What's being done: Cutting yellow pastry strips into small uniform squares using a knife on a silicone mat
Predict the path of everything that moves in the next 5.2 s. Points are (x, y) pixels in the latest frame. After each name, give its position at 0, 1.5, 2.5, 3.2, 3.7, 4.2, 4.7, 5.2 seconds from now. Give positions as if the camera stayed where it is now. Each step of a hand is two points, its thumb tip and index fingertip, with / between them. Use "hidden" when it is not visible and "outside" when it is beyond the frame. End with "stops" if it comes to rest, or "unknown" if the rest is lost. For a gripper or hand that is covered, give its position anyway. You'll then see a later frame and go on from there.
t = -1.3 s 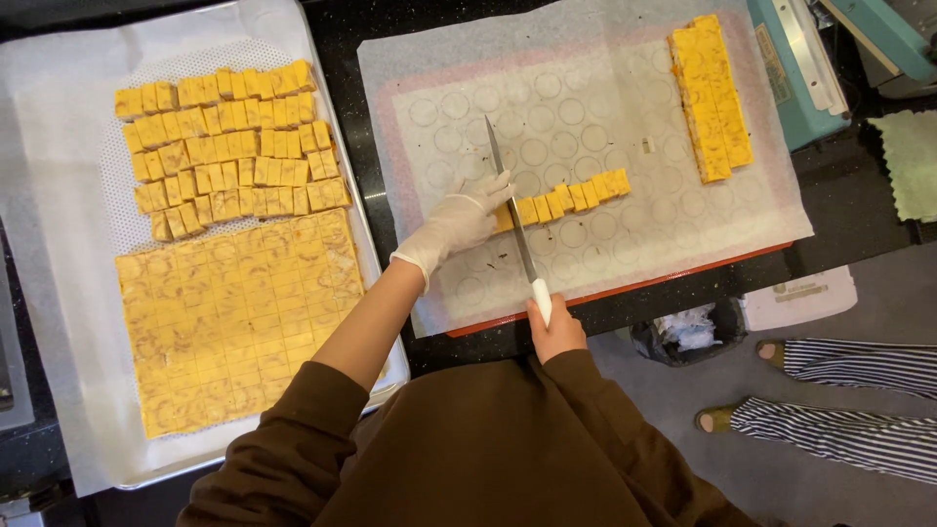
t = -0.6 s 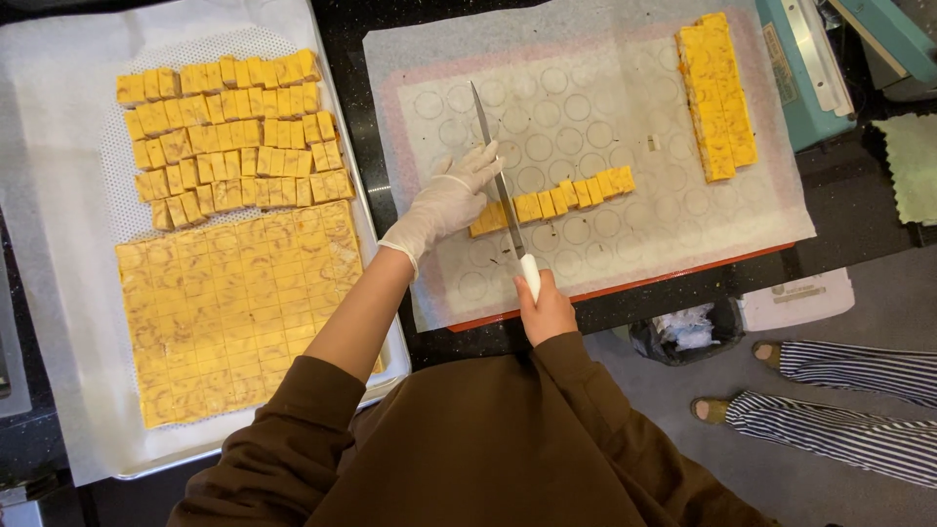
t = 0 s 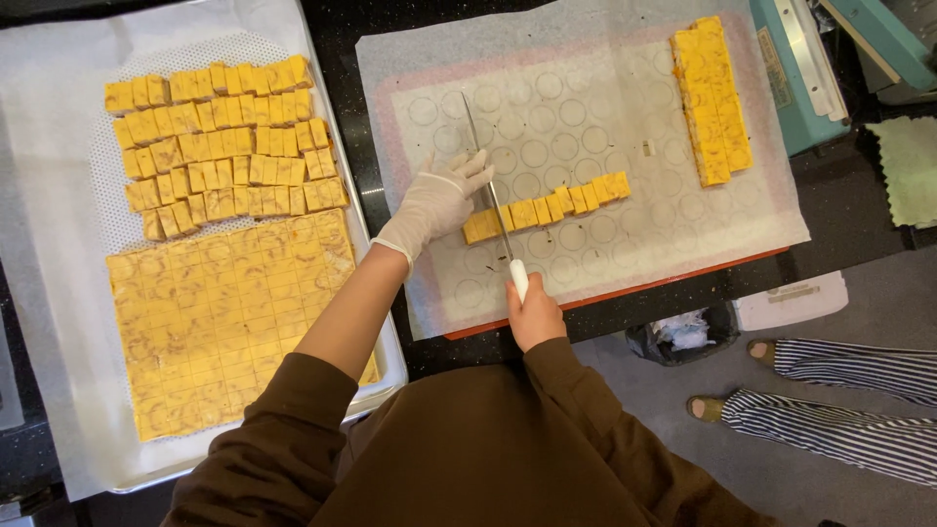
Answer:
white-handled chef's knife: (498, 217) (488, 218) (484, 210) (481, 214) (477, 218) (473, 216) (474, 210) (498, 206)
left hand: (464, 201)/(498, 170) (457, 212)/(488, 170) (451, 201)/(484, 166) (477, 250)/(462, 195) (471, 252)/(454, 190) (462, 244)/(462, 177) (451, 236)/(478, 189) (476, 277)/(456, 206)
right hand: (508, 283)/(521, 291) (495, 288)/(509, 294) (488, 282)/(498, 285) (492, 285)/(504, 293) (486, 289)/(499, 296) (485, 293)/(497, 296) (482, 286)/(493, 290) (512, 293)/(519, 305)

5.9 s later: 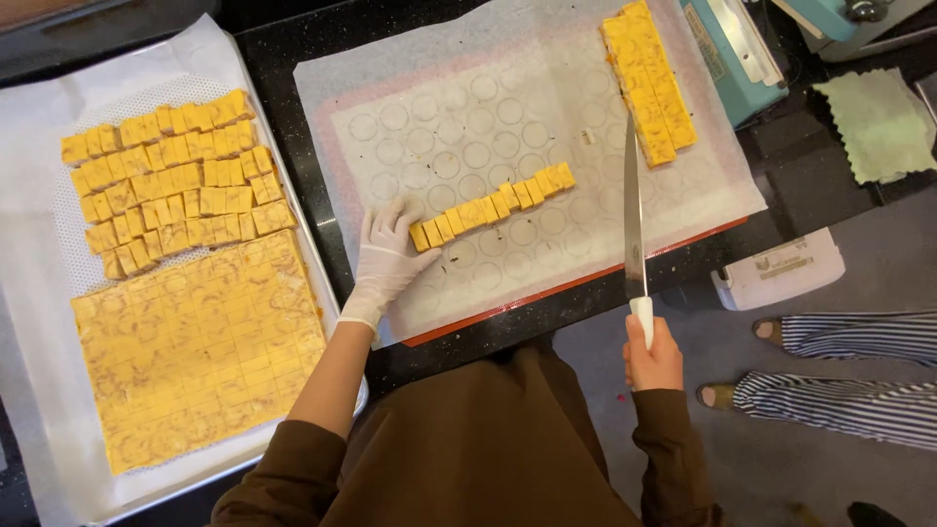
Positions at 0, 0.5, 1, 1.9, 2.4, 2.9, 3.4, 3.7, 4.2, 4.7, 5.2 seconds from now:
white-handled chef's knife: (635, 243) (627, 228) (629, 179) (584, 195) (559, 198) (556, 204) (550, 219) (537, 217) (562, 243) (545, 270) (515, 271)
row of sliced yellow pastry pieces: (492, 208) (492, 208) (492, 208) (510, 211) (510, 213) (516, 208) (513, 213) (494, 211) (477, 215) (465, 211) (451, 208)
left hand: (442, 256)/(416, 215) (472, 246)/(407, 230) (488, 250)/(398, 233) (486, 238)/(411, 200) (539, 259)/(439, 222) (531, 230)/(443, 181) (585, 269)/(499, 222) (560, 267)/(491, 230) (541, 272)/(478, 231) (540, 260)/(475, 233) (529, 268)/(454, 232)
right hand: (630, 320)/(629, 338) (662, 299)/(666, 309) (694, 214)/(694, 206) (659, 204)/(656, 204) (629, 205)/(627, 203) (623, 232)/(636, 240) (611, 257)/(613, 259) (594, 264)/(600, 269) (619, 274)/(625, 284) (590, 311)/(601, 330) (563, 311)/(573, 338)

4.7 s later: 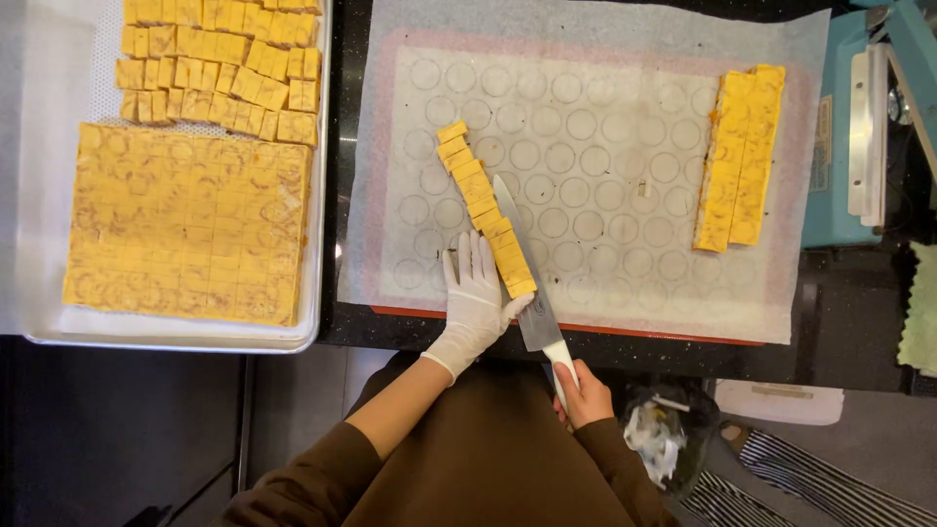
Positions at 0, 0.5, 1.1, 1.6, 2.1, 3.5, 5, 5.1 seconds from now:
white-handled chef's knife: (539, 305) (509, 293) (508, 289) (508, 289) (510, 288) (509, 292) stops
row of sliced yellow pastry pieces: (486, 214) (472, 205) (477, 211) (481, 216) (479, 221) (491, 255) (486, 244) (486, 245)
left hand: (535, 297)/(485, 240) (522, 299)/(465, 230) (511, 215)/(487, 151) (498, 194)/(464, 130) (491, 170)/(477, 123) (493, 214)/(495, 155) (498, 241)/(452, 202) (480, 227)/(434, 191)
right hand: (560, 366)/(563, 388) (535, 354)/(532, 382) (540, 352)/(543, 378) (539, 351)/(545, 378) (536, 351)/(538, 378) stops

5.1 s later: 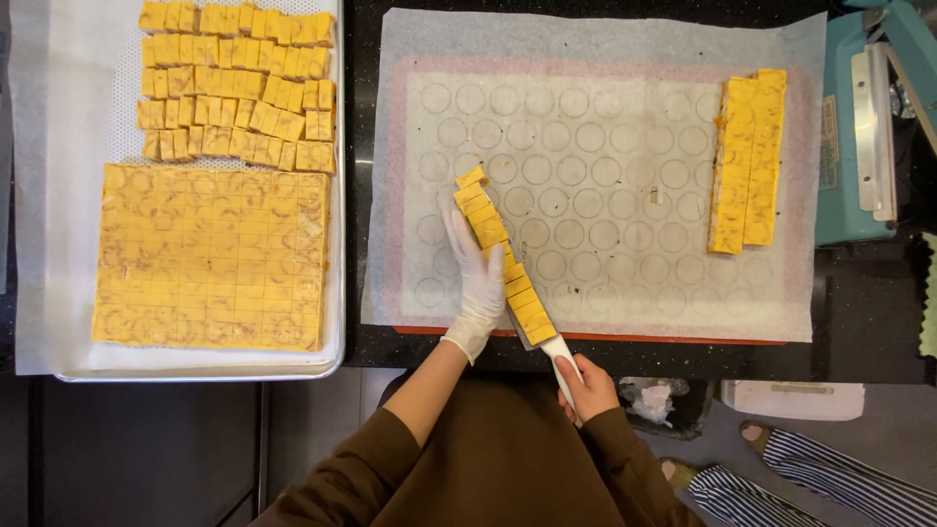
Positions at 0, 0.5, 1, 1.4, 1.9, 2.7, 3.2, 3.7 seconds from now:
white-handled chef's knife: (527, 307) (530, 308) (531, 310) (533, 307) (520, 230) outside outside outside
row of sliced yellow pastry pieces: (505, 259) (508, 263) (507, 264) (512, 264) (490, 193) outside outside outside
left hand: (499, 242)/(452, 209) (492, 199)/(458, 167) (478, 179)/(485, 168) (453, 167)/(455, 147) (299, 155)/(302, 130) (223, 51)/(199, 12) (255, 33)/outside outside
right hand: (558, 360)/(560, 383) (560, 360)/(567, 385) (563, 359)/(569, 385) (568, 355)/(569, 382) (561, 280)/(561, 305) outside/(367, 23) outside outside

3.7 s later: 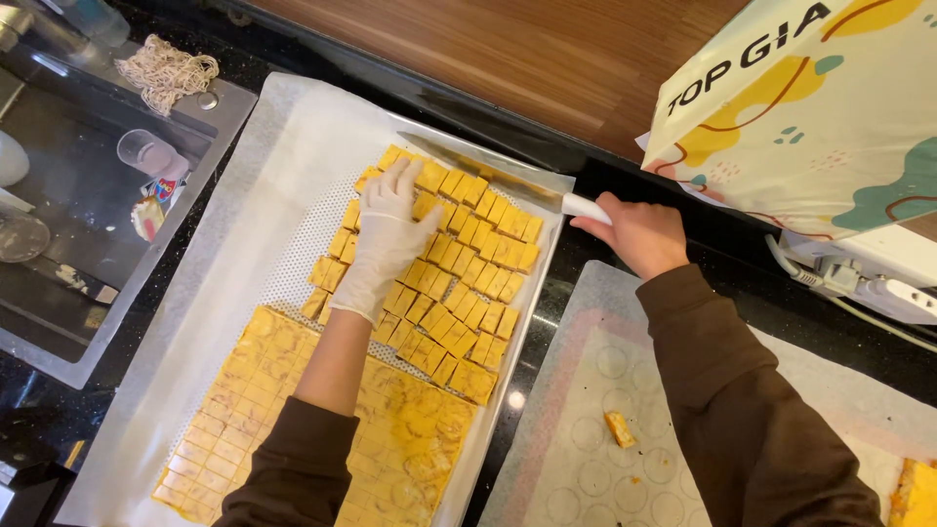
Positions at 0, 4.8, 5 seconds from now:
white-handled chef's knife: (524, 187) outside outside
small yellow pastry piece: (619, 427) (518, 362) hidden
left hand: (441, 213)/(420, 166) (544, 375)/(535, 325) outside
right hand: (576, 221)/(608, 217) outside outside

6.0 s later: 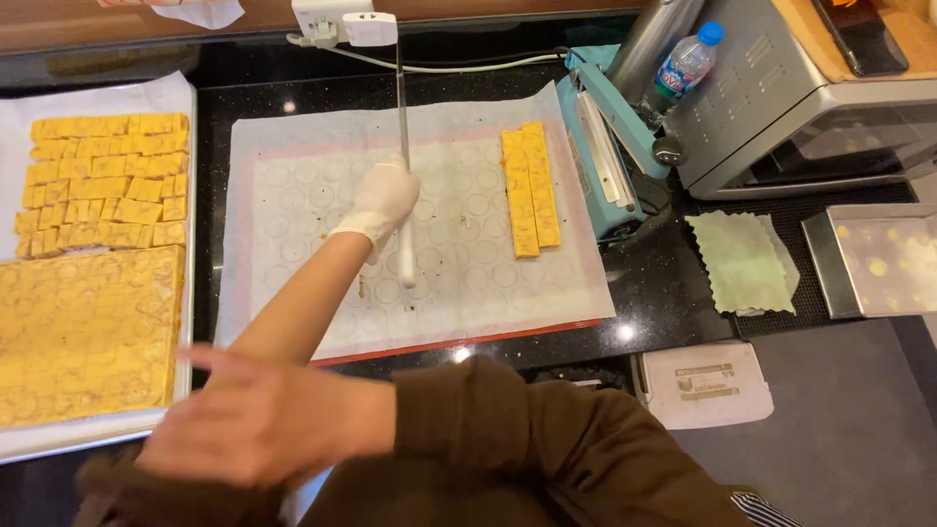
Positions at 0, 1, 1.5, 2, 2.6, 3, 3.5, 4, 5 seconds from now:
white-handled chef's knife: (404, 173) (572, 228) (587, 245) (505, 267) (409, 266) (413, 252) (407, 254) (280, 277) (427, 268)
long yellow pastry strip: (518, 193) (518, 193) (502, 190) (376, 212) (353, 248) (365, 251) (351, 245) stops
left hand: (410, 181)/(405, 187) (527, 233)/(510, 216) (507, 250)/(481, 210) (322, 237)/(330, 206) (285, 276)/(300, 240) (302, 277)/(318, 234) (320, 280)/(284, 226) (299, 272)/(260, 225) (316, 292)/(307, 248)
right hand: (188, 470)/(150, 465) (571, 299)/(569, 287) (588, 332)/(582, 316) (496, 346)/(494, 334) (399, 324)/(399, 337) (408, 298)/(421, 306) (394, 312)/(416, 303) (296, 340)/(313, 324) (423, 308)/(438, 323)

